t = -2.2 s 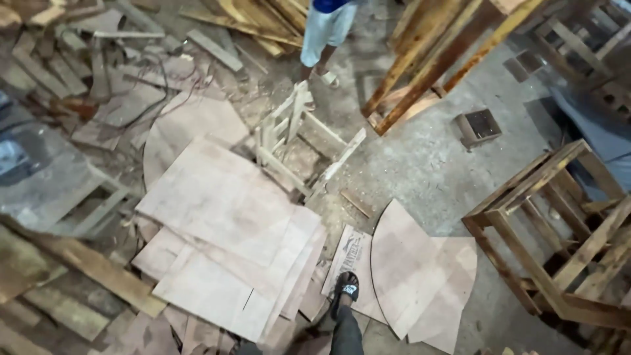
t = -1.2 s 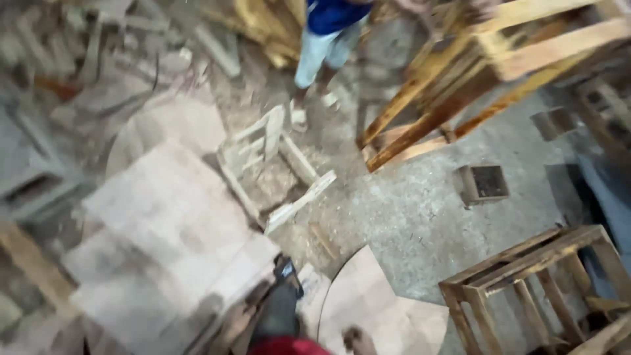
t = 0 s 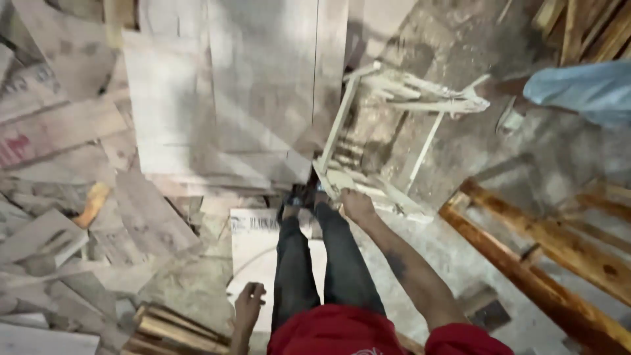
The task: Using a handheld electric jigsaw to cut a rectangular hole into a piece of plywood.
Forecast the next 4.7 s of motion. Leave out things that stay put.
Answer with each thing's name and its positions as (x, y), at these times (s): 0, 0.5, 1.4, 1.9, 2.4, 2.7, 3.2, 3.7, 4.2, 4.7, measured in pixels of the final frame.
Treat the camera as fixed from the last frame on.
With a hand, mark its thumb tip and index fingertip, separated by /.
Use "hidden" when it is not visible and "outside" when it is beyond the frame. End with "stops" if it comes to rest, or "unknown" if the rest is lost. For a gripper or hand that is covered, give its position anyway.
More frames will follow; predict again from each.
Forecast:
pale wooden stool frame: (394, 138) (428, 78) outside outside outside outside outside outside outside outside
left hand: (260, 282)/(261, 283) (238, 259)/(239, 260) outside/(168, 10) outside outside outside outside outside outside outside
right hand: (347, 198)/(348, 192) (409, 100)/(420, 74) outside outside outside outside outside outside outside outside

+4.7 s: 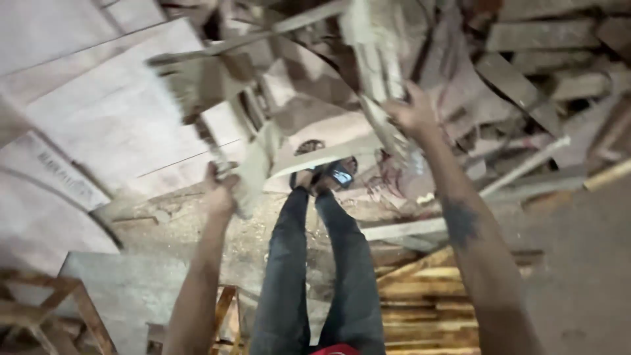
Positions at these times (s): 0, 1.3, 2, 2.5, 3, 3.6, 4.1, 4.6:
pale wooden stool frame: (301, 104) (285, 102) (296, 122) (256, 157) (266, 149) (274, 159) (234, 183) (262, 190)
left hand: (234, 178)/(226, 163) (231, 190)/(218, 173) (262, 211)/(247, 200) (260, 237)/(248, 228) (269, 234)/(258, 225) (242, 213)/(243, 213) (223, 235)/(226, 236) (261, 248)/(259, 247)
right hand: (385, 103)/(393, 85) (373, 119)/(389, 101) (393, 128)/(400, 121) (321, 124)/(329, 108) (341, 114)/(346, 94) (354, 125)/(354, 114) (272, 131)/(275, 112) (309, 140)/(315, 132)

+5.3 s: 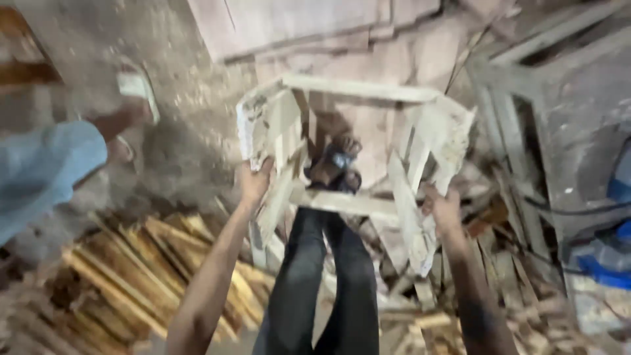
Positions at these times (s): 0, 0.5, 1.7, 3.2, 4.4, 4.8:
pale wooden stool frame: (350, 158) (360, 115) (349, 100) (337, 56) (310, 104) hidden
plywood sheet marked with a rectangle: (286, 22) (286, 22) (286, 22) outside outside (346, 85)
left hand: (271, 156)/(272, 163) (271, 130)/(271, 141) (259, 119)/(256, 115) (277, 141)/(278, 130) (153, 122)/(183, 110) (195, 227)/(209, 208)
right hand: (424, 189)/(425, 191) (443, 135)/(444, 142) (437, 115)/(436, 121) outside outside (560, 213)/(549, 207)

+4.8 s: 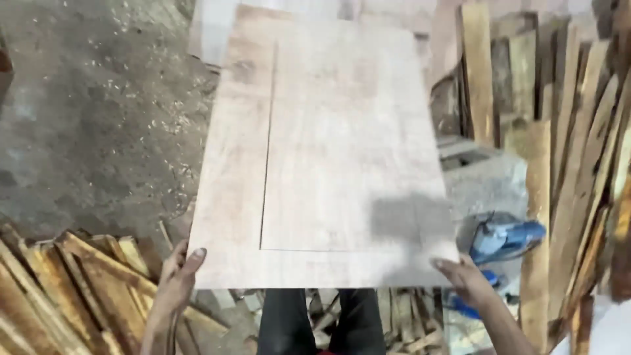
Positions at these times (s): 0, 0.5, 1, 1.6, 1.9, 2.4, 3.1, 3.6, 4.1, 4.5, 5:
plywood sheet marked with a rectangle: (323, 158) (330, 181) (369, 189) (396, 176) (396, 168) (385, 182) (387, 175) (391, 174) (388, 176) (384, 171) (384, 169)
blue and silver electric jigsaw: (505, 238) (505, 238) (505, 238) (505, 238) (505, 239) (516, 346) (457, 313) (438, 287) (468, 287) (455, 285) (455, 282)
left hand: (204, 253)/(207, 238) (334, 330)/(322, 310) (374, 257)/(382, 249) (400, 218)/(408, 195) (403, 214)/(412, 189) (405, 220)/(406, 196) (400, 214)/(404, 190) (400, 214)/(405, 190) (410, 214)/(410, 191) (406, 215)/(407, 193) (411, 212)/(413, 189)
right hand: (443, 262)/(438, 259) (489, 228)/(499, 221) (465, 252)/(462, 244) (501, 260)/(510, 247) (493, 258)/(496, 248) outside (449, 328)/(448, 316) (426, 295)/(429, 291) (457, 298)/(460, 295) (450, 305)/(451, 297) (449, 307)/(453, 300)

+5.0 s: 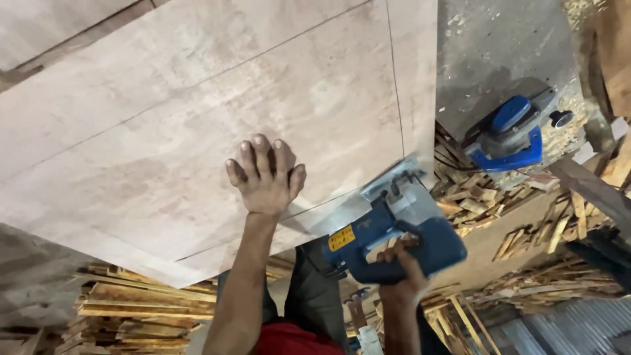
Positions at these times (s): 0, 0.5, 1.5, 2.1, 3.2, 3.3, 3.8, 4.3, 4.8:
plywood sheet marked with a rectangle: (232, 128) (227, 134) (227, 159) (228, 163) (227, 158) (226, 156) (220, 164) stops
blue and silver electric jigsaw: (396, 229) (398, 236) (438, 225) (438, 227) (442, 212) (442, 209) (444, 201) (443, 193) (445, 187)
left hand: (300, 166)/(278, 140) (303, 167)/(282, 142) (305, 167)/(286, 140) (306, 168)/(287, 140) (311, 171)/(290, 144) stops
right hand: (399, 259)/(407, 242) (408, 260)/(414, 244) (443, 251)/(446, 245) (441, 253)/(442, 246) (441, 238)/(446, 229) (441, 234)/(446, 227) (444, 228)/(447, 222) (447, 217)/(450, 210) (449, 207)/(453, 196)

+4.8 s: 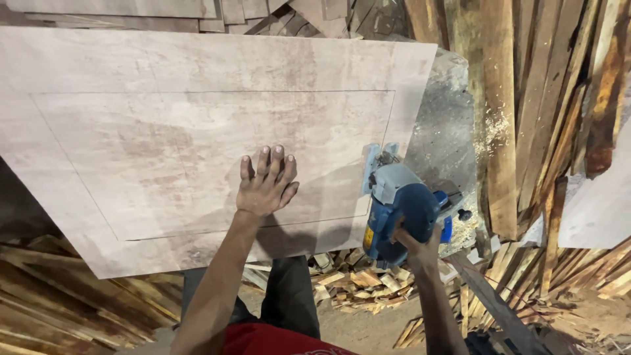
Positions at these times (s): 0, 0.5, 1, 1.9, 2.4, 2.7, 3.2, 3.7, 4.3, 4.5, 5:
plywood sheet marked with a rectangle: (227, 155) (226, 155) (220, 155) (215, 155) (213, 152) (211, 151) (220, 156) stops
blue and silver electric jigsaw: (399, 209) (404, 198) (407, 180) (417, 151) (420, 150) (425, 152) (440, 140) (438, 127) (442, 113) (445, 110) (440, 99)
right hand: (397, 229)/(401, 221) (401, 217)/(406, 206) (411, 201)/(415, 186) (426, 171)/(429, 152) (427, 168)/(428, 146) (433, 169)/(436, 155) (444, 164)/(446, 163) (448, 160)/(449, 151) (472, 152)/(474, 138) (482, 141)/(481, 126) (483, 130)/(478, 114)

